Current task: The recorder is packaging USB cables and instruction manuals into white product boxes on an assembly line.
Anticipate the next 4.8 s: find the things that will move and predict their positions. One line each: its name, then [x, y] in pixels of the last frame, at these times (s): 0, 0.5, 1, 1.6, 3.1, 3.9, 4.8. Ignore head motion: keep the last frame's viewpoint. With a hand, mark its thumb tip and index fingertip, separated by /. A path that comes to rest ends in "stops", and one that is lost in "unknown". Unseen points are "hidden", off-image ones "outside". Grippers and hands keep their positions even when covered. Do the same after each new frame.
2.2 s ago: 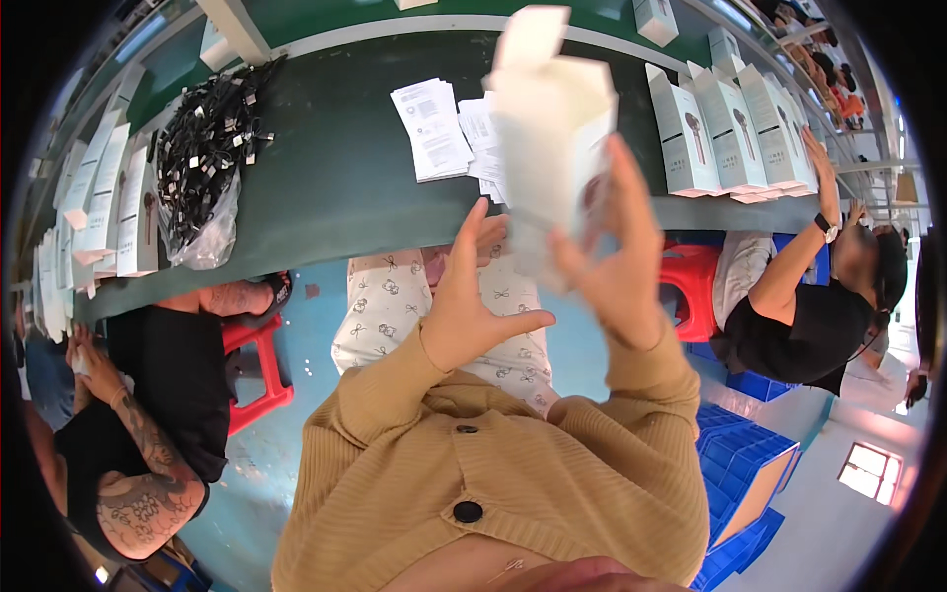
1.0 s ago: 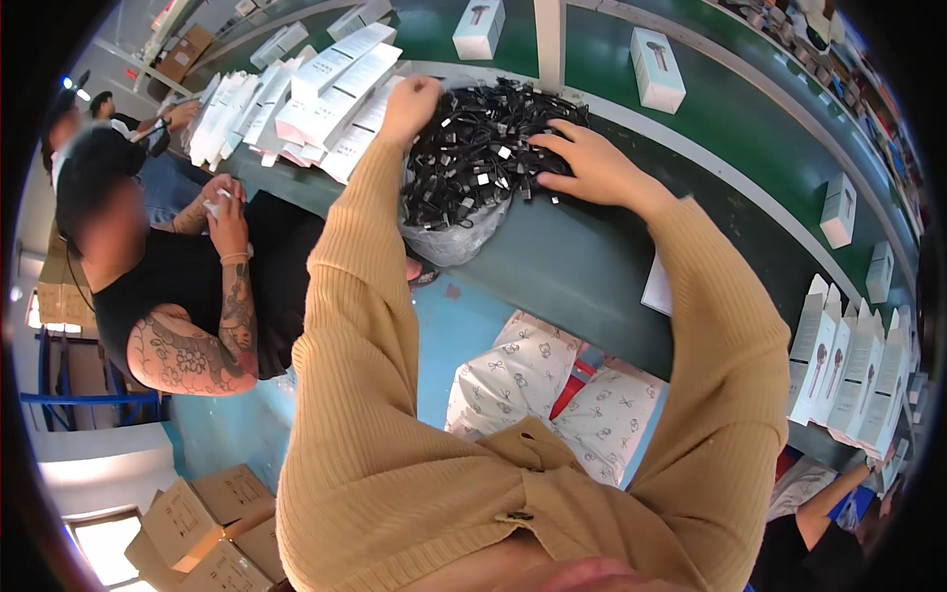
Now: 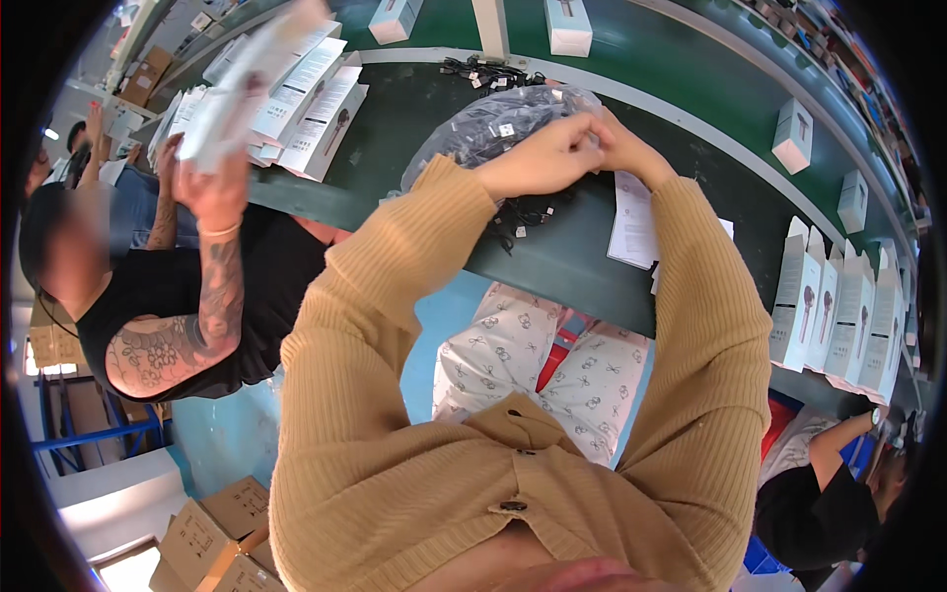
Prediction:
clear plastic bag: [496, 130] [452, 108] [477, 115] stops
pile of black USB cables: [511, 163] [500, 171] [497, 146] stops
white product box: [252, 81] [252, 81] [345, 98] [324, 110] [540, 302] [594, 323] [626, 311]
white instruction manual: hidden hidden hidden [643, 223] [652, 181] hidden hidden
black USB cable: hidden hidden hidden hidden hidden [724, 312] [626, 341]
left hand: [603, 157]/[609, 145] [554, 164]/[570, 154] [422, 92]/[406, 59] [319, 127]/[299, 92] [514, 366]/[527, 288] [564, 389]/[563, 299] [610, 398]/[605, 304]
right hand: [562, 155]/[550, 88] [581, 154]/[585, 99] [547, 218]/[549, 206] [627, 197]/[626, 185] [683, 167]/[688, 172] [667, 322]/[690, 285] [663, 396]/[697, 372]

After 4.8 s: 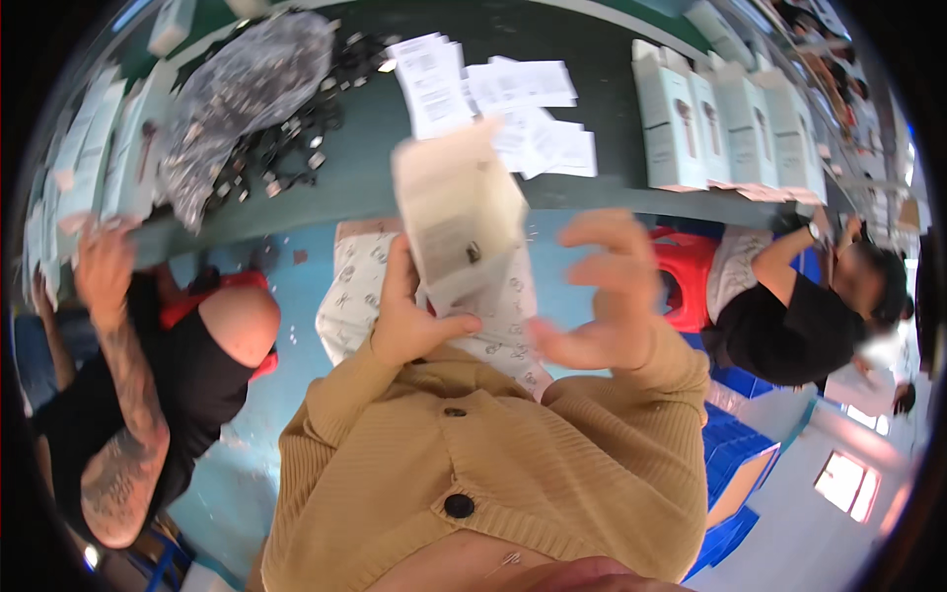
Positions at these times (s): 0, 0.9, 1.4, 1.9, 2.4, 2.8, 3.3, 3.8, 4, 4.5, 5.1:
white product box: [462, 222] [671, 117] stops
white product box: [144, 145] [144, 145] [145, 146] [111, 168] [338, 234] [362, 258] [361, 265] [343, 276] [343, 271] [427, 189] [718, 124]
white instruction manual: hidden [432, 89] [432, 89] [433, 90] [367, 178] [341, 244] [285, 236] hidden hidden hidden hidden
black USB cable: hidden hidden hidden hidden hidden hidden [253, 194] [289, 178] [285, 170] hidden hidden
left hand: [481, 322]/[437, 223] [144, 180]/[110, 173] [130, 130]/[90, 137] [132, 172]/[89, 173] [358, 319]/[297, 240] [386, 335]/[334, 260] [379, 337]/[329, 269] [370, 338]/[318, 282] [375, 333]/[325, 276] [476, 314]/[431, 206] [288, 236]/[233, 180]
right hand: [525, 308]/[546, 274] [588, 90]/[590, 61] [437, 69]/[423, 29] [437, 56]/[431, 35] [546, 95]/[515, 66] [406, 179]/[388, 177] [333, 213]/[311, 203] [307, 172]/[310, 155] [327, 166]/[315, 148] [483, 335]/[509, 251] [723, 139]/[745, 127]

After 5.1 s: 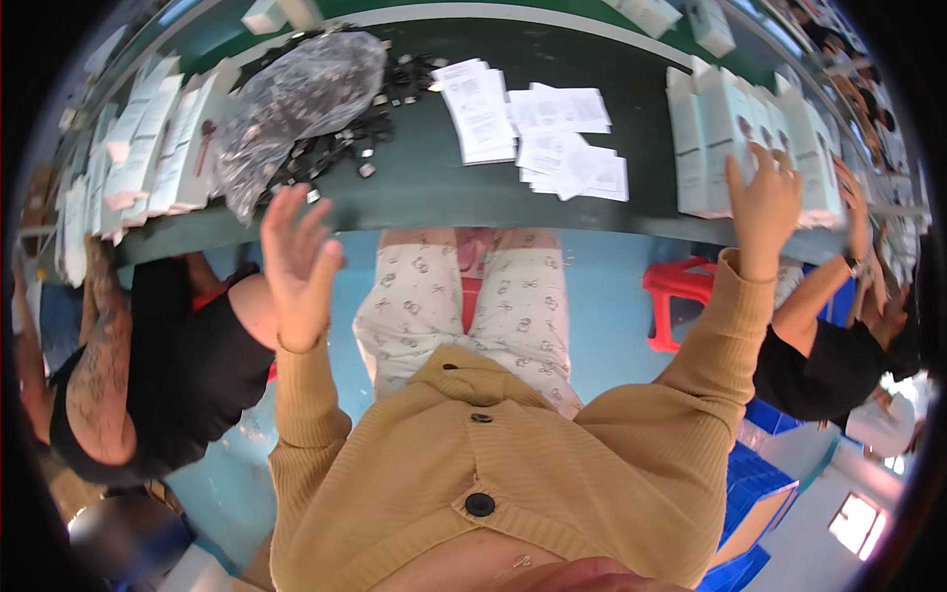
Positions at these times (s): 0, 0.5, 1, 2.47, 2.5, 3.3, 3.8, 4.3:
white product box: [195, 141] [167, 167] [151, 145] [403, 236] [400, 237] [395, 265] [471, 254] [666, 149]
white instruction manual: hidden [573, 148] [567, 133] [418, 247] [415, 250] hidden hidden hidden
black USB cable: hidden hidden hidden hidden hidden [424, 120] [462, 278] hidden
left hand: [333, 242]/[286, 189] [177, 183]/[137, 180] [170, 180]/[128, 186] [424, 325]/[404, 242] [422, 329]/[406, 247] [418, 341]/[393, 256] [464, 340]/[464, 243] [598, 213]/[618, 159]
right hand: [734, 155]/[753, 141] [561, 116]/[546, 85] [578, 98]/[581, 92] [470, 108]/[465, 89] [456, 114]/[455, 93] [458, 128]/[454, 109] [511, 305]/[495, 248] [635, 265]/[695, 181]

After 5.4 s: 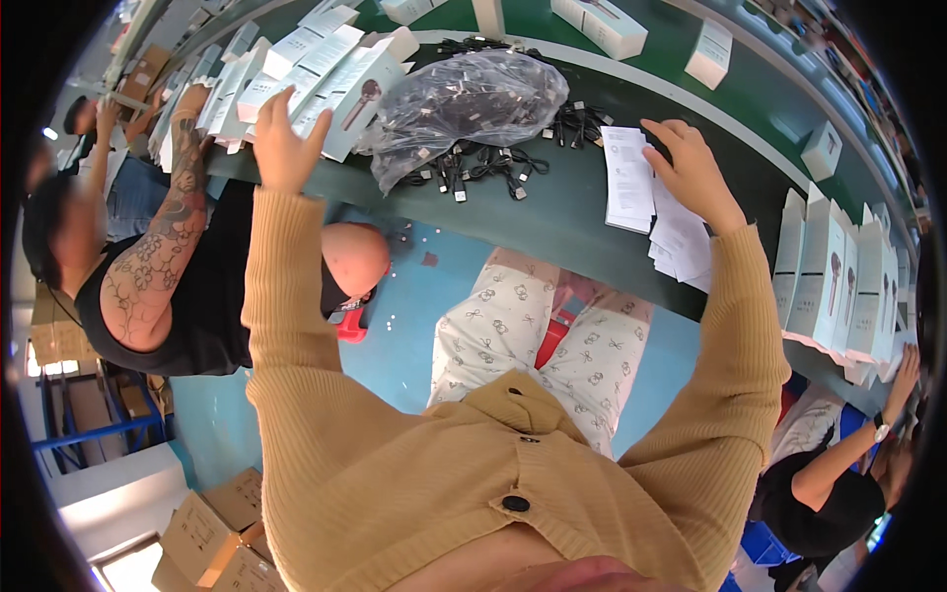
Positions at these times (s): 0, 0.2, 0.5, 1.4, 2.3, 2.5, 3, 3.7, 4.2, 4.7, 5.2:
white product box: [329, 92] [343, 83] [353, 82] [567, 281] [531, 284] [555, 304] [714, 247] [835, 294] stops
white product box: hidden hidden hidden hidden hidden hidden hidden [365, 81] [377, 68] [302, 82] [301, 131]
white instruction manual: [627, 178] [627, 178] [627, 177] [614, 265] hidden hidden hidden hidden hidden hidden hidden
black USB cable: hidden hidden hidden hidden [584, 250] [543, 311] hidden hidden hidden hidden hidden
left hand: [326, 113]/[291, 88] [355, 104]/[312, 81] [346, 116]/[306, 93] [528, 350]/[526, 278] [514, 346]/[500, 278] [533, 354]/[529, 282] [639, 340]/[663, 252] [357, 181]/[333, 148] [373, 99]/[339, 57] [294, 119]/[264, 100] [273, 170]/[290, 134]
right hand: [649, 154]/[646, 124] [633, 148]/[628, 122] [631, 150]/[628, 125] [656, 251]/[654, 242] [617, 252]/[600, 232] [597, 329]/[569, 302] [662, 346]/[741, 292] [735, 207]/[741, 178] [702, 201]/[703, 178] [749, 233]/[768, 209] [784, 239]/[801, 223]

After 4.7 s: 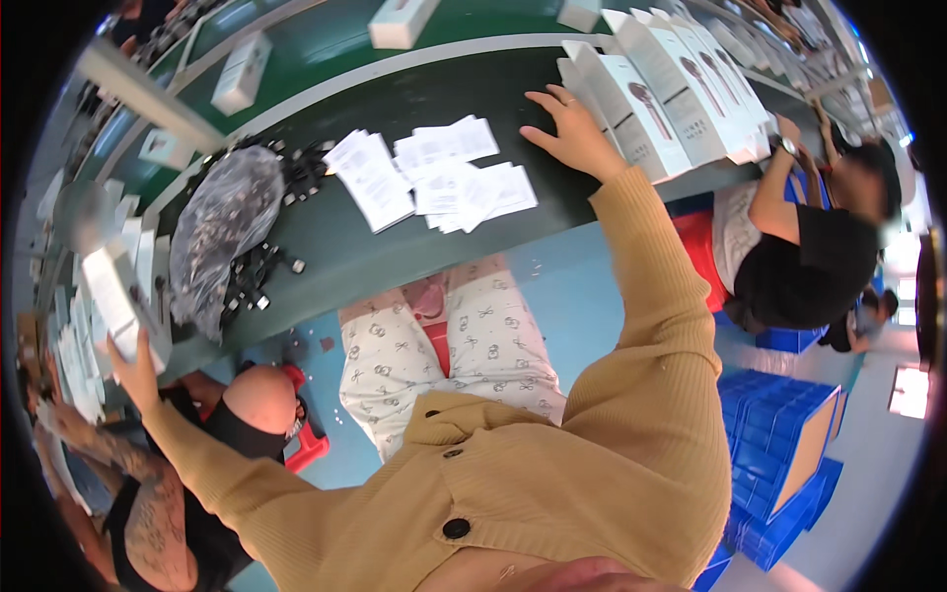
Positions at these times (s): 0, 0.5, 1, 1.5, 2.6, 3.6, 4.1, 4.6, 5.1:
clear plastic bag: [222, 229] [222, 229] [219, 233] [193, 236] [171, 215] [302, 272] [612, 165] [565, 289] [484, 303]
white product box: [118, 303] [135, 350] [150, 363] [122, 275] [75, 276] [113, 273] [108, 499] [483, 313] [432, 341]
left hand: [136, 332]/[109, 332] [142, 389]/[139, 349] [173, 387]/[169, 346] [123, 290]/[135, 250] [80, 319]/[67, 231] [137, 352]/[128, 211] [141, 474]/[145, 357] [304, 376]/[444, 215] [285, 388]/[379, 212]
right hand: [528, 127]/[532, 91] [567, 102]/[576, 75] [216, 167]/[218, 145] [154, 170]/[162, 157] [107, 169]/[104, 127] [322, 374]/[315, 336] [539, 185]/[607, 172] [576, 300]/[597, 277] [475, 395]/[487, 337]

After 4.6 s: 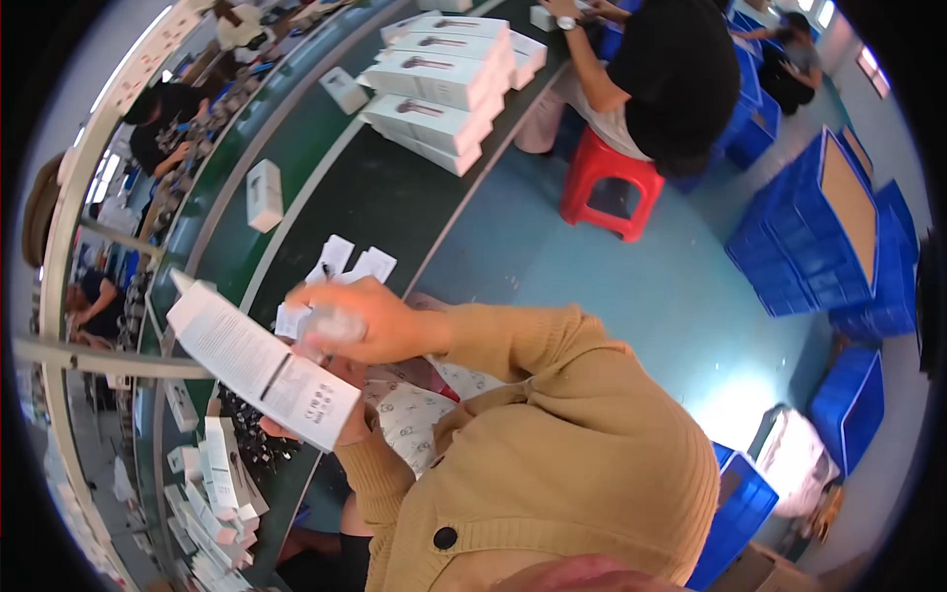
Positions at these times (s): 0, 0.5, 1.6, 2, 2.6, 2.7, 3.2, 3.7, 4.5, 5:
clear plastic bag: [329, 329] [334, 361] hidden hidden hidden hidden hidden hidden hidden hidden
white product box: [263, 367] [250, 383] [247, 508] [255, 497] [311, 480] [318, 474] [332, 424] [356, 403] [376, 383] [383, 370]
white instruction manual: hidden hidden [252, 387] [252, 387] [295, 337] [300, 333] [297, 336] [258, 356] hidden hidden
black USB cable: [326, 272] [326, 272] [326, 272] [326, 272] [326, 272] [326, 272] [326, 272] [326, 272] [326, 271] [378, 377]
left hand: [259, 432]/[269, 340] [255, 441]/[248, 356] [272, 536]/[251, 480] [279, 526]/[261, 474] [331, 509]/[323, 454] [341, 499]/[332, 455] [372, 451]/[334, 429] [394, 436]/[350, 411] [416, 429]/[366, 396] [417, 415]/[369, 382]
right hand: [311, 334]/[309, 318] [336, 408]/[327, 375] unknown

